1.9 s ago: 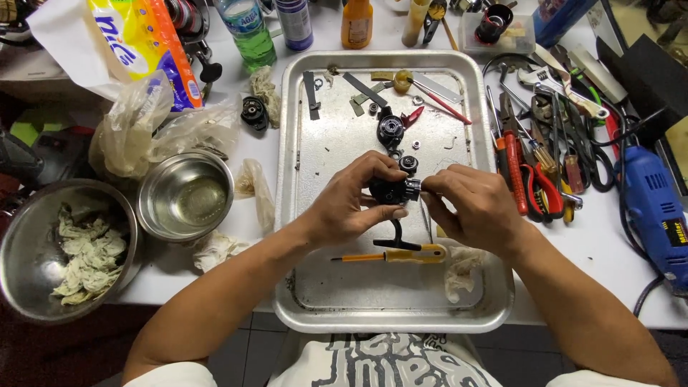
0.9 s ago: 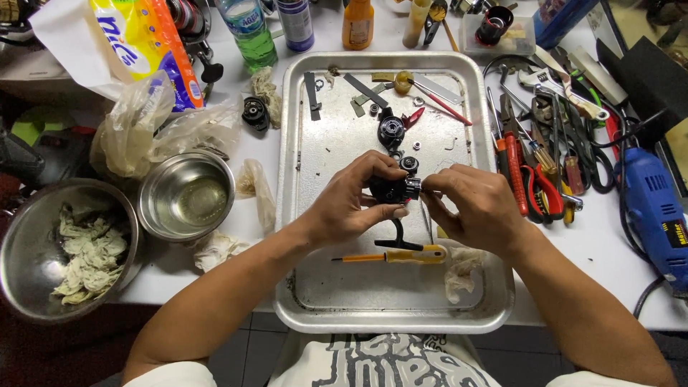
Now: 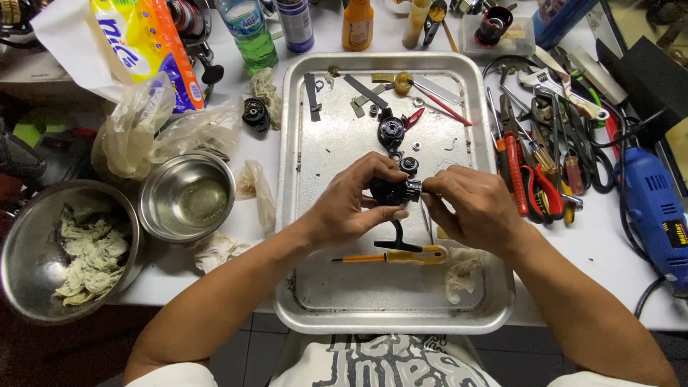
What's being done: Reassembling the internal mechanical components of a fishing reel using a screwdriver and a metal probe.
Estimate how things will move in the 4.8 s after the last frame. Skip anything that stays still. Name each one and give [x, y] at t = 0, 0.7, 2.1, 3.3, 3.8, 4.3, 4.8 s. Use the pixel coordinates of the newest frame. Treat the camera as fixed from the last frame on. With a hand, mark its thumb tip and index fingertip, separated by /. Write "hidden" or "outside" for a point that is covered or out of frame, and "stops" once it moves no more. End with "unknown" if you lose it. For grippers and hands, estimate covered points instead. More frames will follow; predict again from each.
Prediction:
black fishing reel body: [390, 191] [390, 191] [390, 190] [390, 193] [383, 182] [370, 167] [365, 169]
left hand: [404, 212]/[402, 180] [403, 211]/[401, 180] [404, 211]/[402, 179] [404, 212]/[402, 181] [400, 203]/[393, 164] [391, 178]/[385, 142] [370, 158]/[363, 145]
right hand: [427, 193]/[419, 191] [425, 194]/[417, 192] [423, 194]/[417, 189] [425, 196]/[419, 193] [432, 192]/[442, 163] [423, 197]/[423, 158] [452, 258]/[467, 223]

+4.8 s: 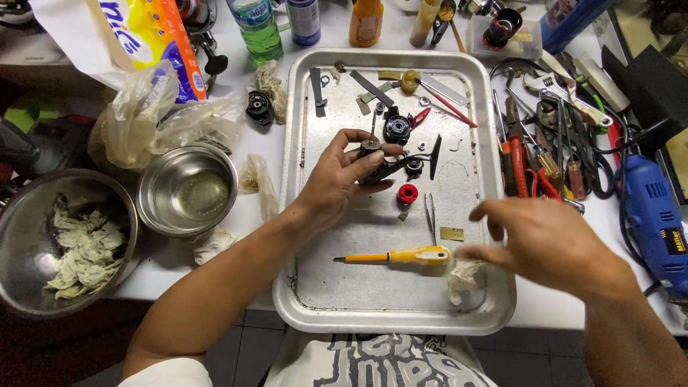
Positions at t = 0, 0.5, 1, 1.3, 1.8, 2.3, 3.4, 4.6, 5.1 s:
black fishing reel body: [373, 167] [371, 160] [372, 152] [357, 140] [309, 111] [308, 111] [309, 109] [286, 89] [266, 77]
crumpled stained tissue: [464, 275] [444, 292] [383, 290] stops
left hand: [379, 156]/[371, 142] [367, 138]/[369, 137] [362, 137]/[376, 132] [341, 119]/[361, 114] [313, 99]/[313, 80] [305, 92]/[311, 78] [296, 90]/[313, 81] [301, 79]/[296, 61] [284, 75]/[279, 55]
right hand: [457, 259]/[472, 224] [460, 295]/[469, 294] [402, 305]/[402, 269] [407, 211]/[408, 193] [414, 175]/[417, 171] [413, 178]/[417, 172] [414, 179]/[421, 177] [405, 171]/[405, 157] [355, 165]/[336, 152]

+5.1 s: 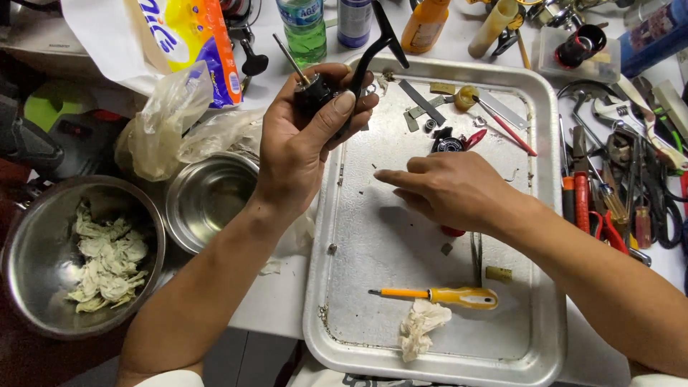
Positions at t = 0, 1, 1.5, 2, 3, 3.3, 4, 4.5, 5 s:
black fishing reel body: [328, 102] [320, 108] [341, 128] [336, 121] [346, 100] [355, 109] [383, 129] [383, 130] [391, 138]
tiny dark screw: [374, 166] [374, 166] [374, 166] [374, 166] hidden hidden [407, 139] [406, 141] [406, 151]
left hand: [350, 103]/[344, 76] [337, 103]/[332, 80] [320, 102]/[355, 96] [336, 110]/[346, 89] [333, 109]/[339, 74] [342, 120]/[350, 82] [380, 143]/[382, 102] [381, 144]/[382, 105] [384, 144]/[390, 108]
right hand: [398, 192]/[378, 175] [475, 367]/[487, 339] unknown

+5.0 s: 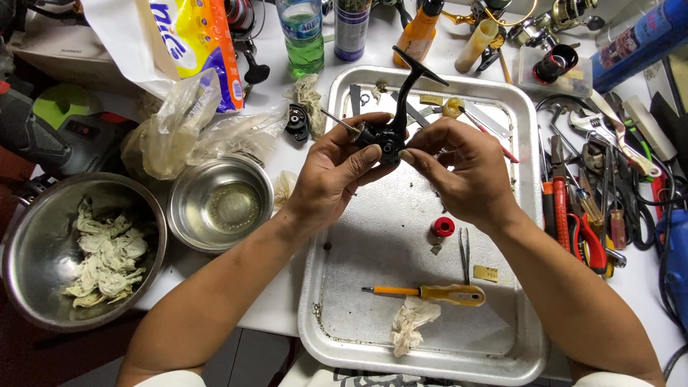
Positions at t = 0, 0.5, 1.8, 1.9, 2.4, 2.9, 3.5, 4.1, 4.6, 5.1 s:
left hand: [378, 147]/[384, 114] [378, 149]/[386, 116] [380, 153]/[386, 119] [381, 154]/[386, 120] [383, 154]/[389, 121] [379, 151]/[387, 124] [379, 151]/[388, 126] [380, 151]/[388, 124] [382, 160]/[389, 120] [386, 165]/[390, 121]
right hand: [406, 153]/[409, 148] [411, 154]/[415, 150] [409, 158]/[413, 153] [409, 158]/[412, 154] [410, 160]/[413, 157] [408, 160]/[412, 152] [409, 161]/[412, 152] [409, 160]/[413, 152] [415, 164]/[419, 157] [418, 163]/[421, 160]

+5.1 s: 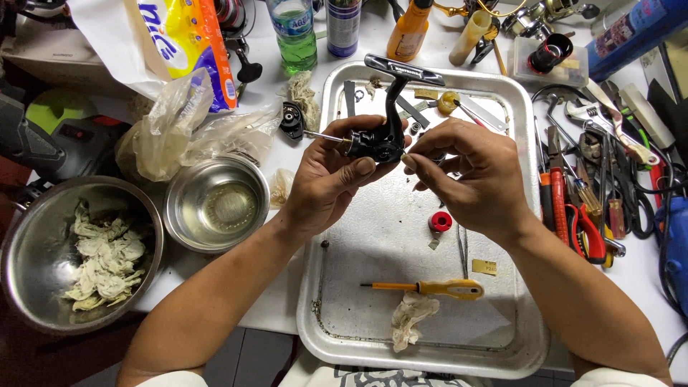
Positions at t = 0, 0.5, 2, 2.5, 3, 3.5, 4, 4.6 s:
left hand: [377, 160]/[381, 116] [380, 164]/[380, 120] [378, 154]/[386, 124] [376, 151]/[384, 124] [379, 153]/[384, 122] [366, 141]/[374, 118] [376, 149]/[384, 123] [382, 150]/[389, 131]
right hand: [410, 157]/[413, 154] [411, 157]/[413, 156] [411, 162]/[413, 145] [407, 158]/[409, 146] [421, 140]/[416, 143] [445, 221]/[435, 201] [490, 222]/[498, 224] [579, 189]/[577, 175]

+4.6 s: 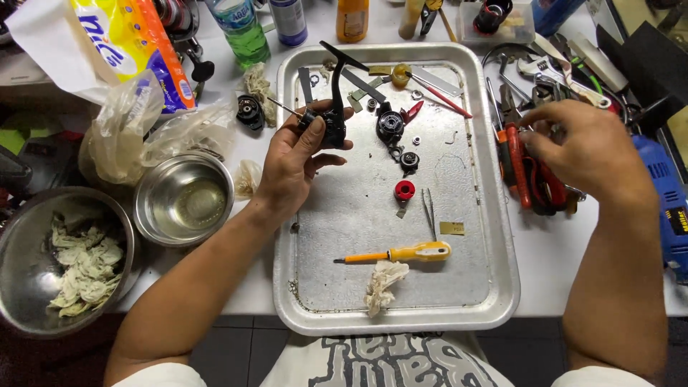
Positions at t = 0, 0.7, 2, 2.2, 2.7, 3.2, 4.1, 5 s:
black fishing reel body: [328, 127] [327, 127] [331, 135] [334, 137] [347, 153] [357, 165] [360, 165] [364, 167]
orange and black screwdriver: [502, 146] [502, 146] [497, 156] [498, 156] [509, 139] [431, 186] [428, 186] [423, 191]
left hand: [321, 122]/[330, 104] [320, 123]/[331, 105] [319, 128]/[337, 110] [322, 130]/[338, 113] [356, 172]/[357, 119] [370, 188]/[368, 119] [372, 186]/[370, 120] [374, 186]/[374, 125]
right hand: [524, 137]/[523, 124] [502, 170]/[496, 146] [499, 205]/[488, 154] [508, 190]/[492, 157] [540, 134]/[518, 123] [446, 195]/[435, 181] [435, 201]/[433, 176] [414, 207]/[427, 180]

